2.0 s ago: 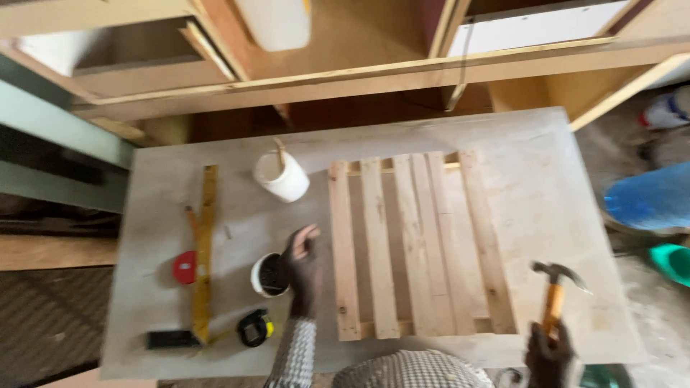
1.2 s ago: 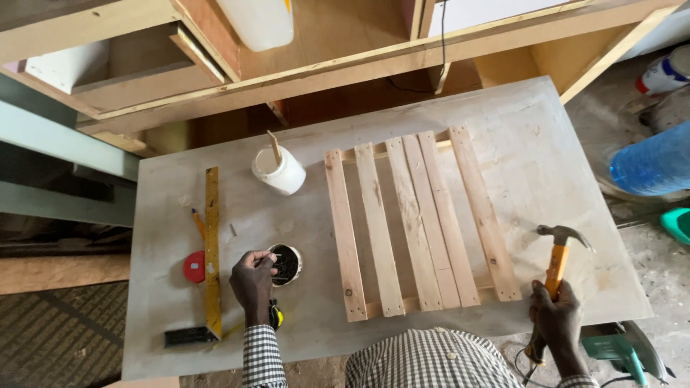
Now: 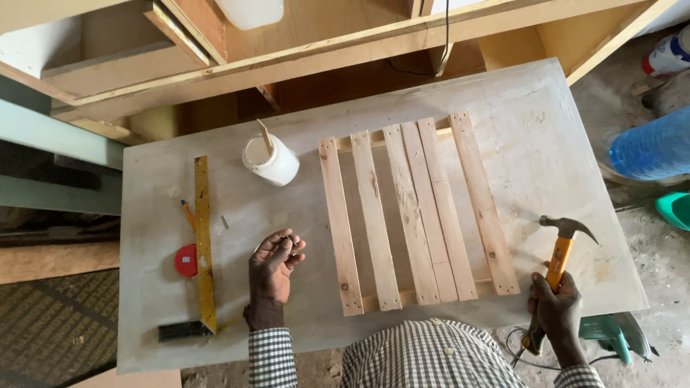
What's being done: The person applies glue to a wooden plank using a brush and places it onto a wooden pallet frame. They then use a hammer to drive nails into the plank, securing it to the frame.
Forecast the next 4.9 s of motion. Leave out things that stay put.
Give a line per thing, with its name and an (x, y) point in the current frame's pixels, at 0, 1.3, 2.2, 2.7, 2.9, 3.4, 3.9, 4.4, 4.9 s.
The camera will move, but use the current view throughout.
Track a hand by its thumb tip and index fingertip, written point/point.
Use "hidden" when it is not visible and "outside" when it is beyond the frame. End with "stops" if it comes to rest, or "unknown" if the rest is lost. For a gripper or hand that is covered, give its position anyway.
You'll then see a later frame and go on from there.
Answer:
claw hammer with orange handle: (555, 272) (463, 135) (447, 135) (477, 146) (524, 209) (573, 303) (567, 311) stops
left hand: (291, 242)/(289, 230) (420, 120)/(422, 118) (434, 139)/(405, 91) (431, 140)/(404, 89) (430, 140)/(406, 99) (309, 247)/(312, 248) (274, 267)/(275, 265) (270, 265)/(273, 263) (303, 280)/(296, 269)
right hand: (539, 275)/(542, 265) (457, 154)/(467, 122) (455, 154)/(450, 139) (474, 171)/(477, 143) (515, 226)/(540, 203) (554, 311)/(567, 319) (546, 314)/(560, 306) stops

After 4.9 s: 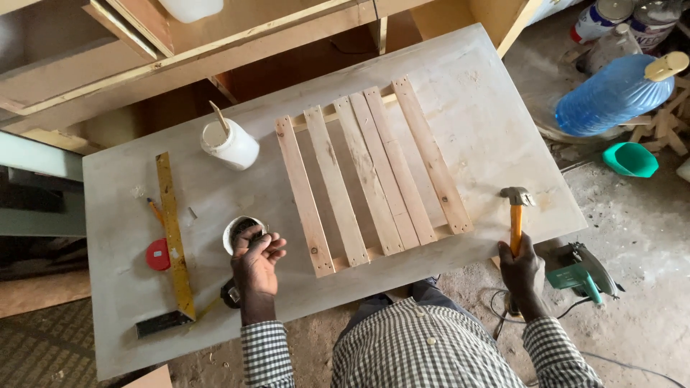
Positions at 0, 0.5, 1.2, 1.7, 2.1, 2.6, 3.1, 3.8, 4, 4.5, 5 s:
claw hammer with orange handle: (516, 237) (524, 241) (490, 280) (478, 274) (474, 272) (475, 271) (477, 270) (475, 270) (475, 270) (476, 273) (479, 278)
left hand: (268, 237)/(260, 228) (339, 226)/(343, 219) (414, 219)/(416, 218) (422, 224)/(423, 225) (421, 225)/(420, 225) (420, 224)/(419, 222) (421, 225)/(419, 222) (423, 226)/(424, 224) (425, 227)/(426, 225) stops
right hand: (502, 243)/(513, 235) (505, 246)/(508, 248) (484, 296)/(484, 301) (469, 290)/(472, 285) (468, 288)/(470, 282) (470, 290)/(472, 283) (472, 289)/(474, 282) (471, 287)/(472, 281) (469, 288)/(471, 281) (472, 287)/(473, 280) (470, 296)/(472, 274)

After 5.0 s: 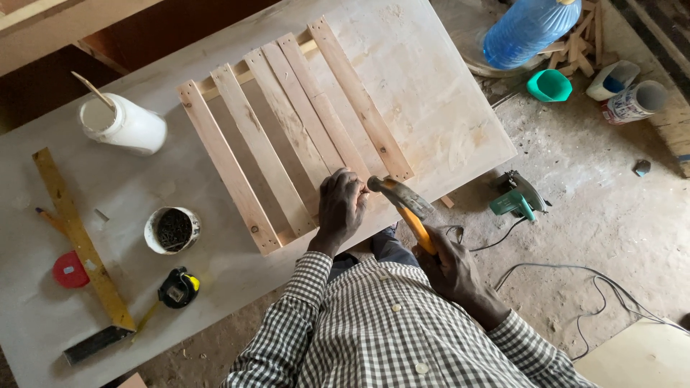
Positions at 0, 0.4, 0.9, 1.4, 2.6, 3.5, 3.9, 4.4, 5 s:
claw hammer with orange handle: (420, 232) (422, 230) (448, 233) (404, 226) (429, 227) (417, 225) (437, 233) (425, 231) (423, 232)
left hand: (366, 193)/(365, 191) (364, 192)/(363, 190) (350, 190)/(359, 162) (350, 190)/(350, 157) (243, 242)/(222, 235) (160, 243)/(166, 244) (196, 228)/(195, 221) (358, 197)/(362, 192) (362, 199)/(367, 196)
right hand: (415, 251)/(414, 229) (416, 252)/(418, 221) (418, 247)/(424, 224) (406, 243)/(407, 232) (425, 247)/(435, 210) (414, 243)/(420, 214) (432, 248)/(438, 240) (421, 255)/(424, 248) (421, 251)/(422, 243)

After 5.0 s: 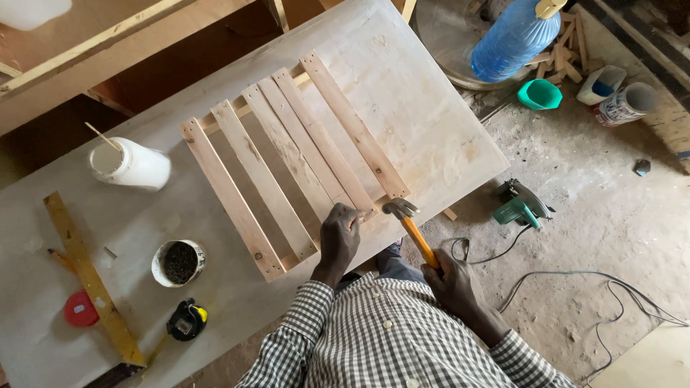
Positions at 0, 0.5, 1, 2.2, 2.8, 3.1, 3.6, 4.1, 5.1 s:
claw hammer with orange handle: (424, 248) (416, 236) (420, 232) (444, 257) (423, 227) (421, 213) (359, 141) (309, 77) (324, 82)
left hand: (361, 220)/(366, 216) (363, 218)/(365, 215) (361, 218)/(363, 216) (357, 223)/(358, 220) (342, 207)/(344, 199) (349, 212)/(352, 209) (250, 79)/(255, 75) (261, 77)/(263, 72) (269, 70)/(268, 69)
right hand: (423, 267)/(423, 260) (418, 261)/(416, 233) (421, 254)/(420, 223) (419, 265)/(418, 241) (421, 245)/(423, 214) (417, 232)/(419, 202) (358, 158)/(360, 131) (312, 95)/(310, 68) (323, 95)/(324, 73)

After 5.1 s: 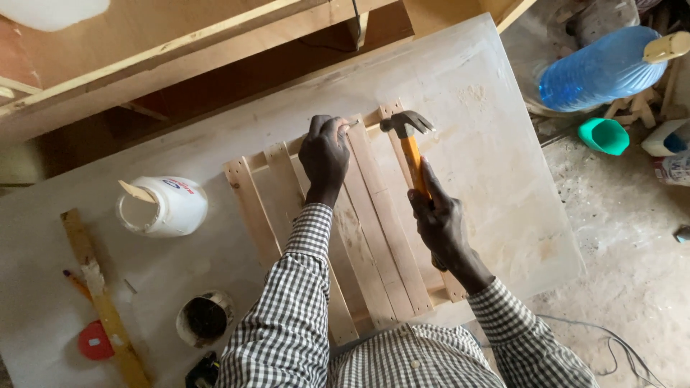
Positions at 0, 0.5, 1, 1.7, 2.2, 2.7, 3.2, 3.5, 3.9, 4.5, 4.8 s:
claw hammer with orange handle: (417, 175) (427, 153) (446, 182) (402, 156) (466, 193) (505, 230) (506, 233) (507, 233) (512, 229) (505, 236) (505, 236)
left hand: (345, 124)/(344, 122) (343, 126)/(343, 124) (342, 122)/(339, 119) (341, 124)/(341, 122) (345, 127)/(347, 121) (330, 158)/(331, 152) (359, 208)/(361, 195) (249, 305)/(250, 300) (191, 345)/(178, 342) (335, 131)/(333, 122) (342, 128)/(334, 130)
right hand: (413, 192)/(420, 162) (410, 176)/(425, 144) (439, 197)/(448, 165) (392, 175)/(395, 142) (464, 209)/(468, 187) (498, 249)/(513, 236) (494, 271)/(519, 244) (498, 272)/(519, 248) (501, 265)/(514, 261) (447, 276)/(468, 246) (443, 271)/(466, 243)

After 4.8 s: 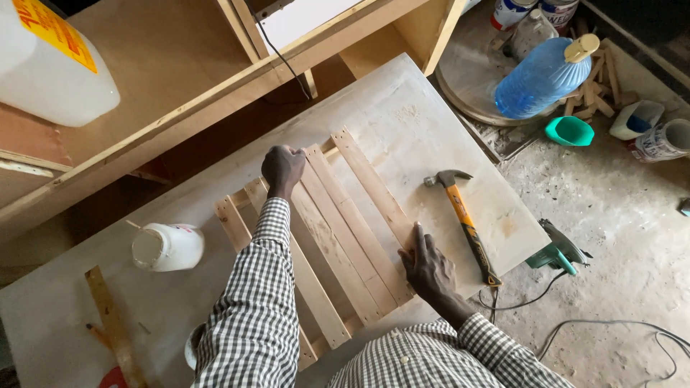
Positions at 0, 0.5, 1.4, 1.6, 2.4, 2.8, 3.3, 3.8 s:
loose wooden plank: (345, 237) (347, 237) (354, 236) (373, 282) outside (140, 381) outside outside
left hand: (302, 156)/(297, 160) (321, 143)/(298, 153) (296, 135)/(310, 140) (414, 311)/(412, 283) outside outside (284, 309)/(261, 307) (281, 309)/(285, 309)
right hand: (401, 250)/(417, 224) (401, 250)/(417, 224) (402, 249)/(421, 223) (404, 251)/(422, 226) (399, 257)/(418, 229) (400, 259)/(420, 232) (421, 254)/(423, 269) (422, 257)/(415, 256)

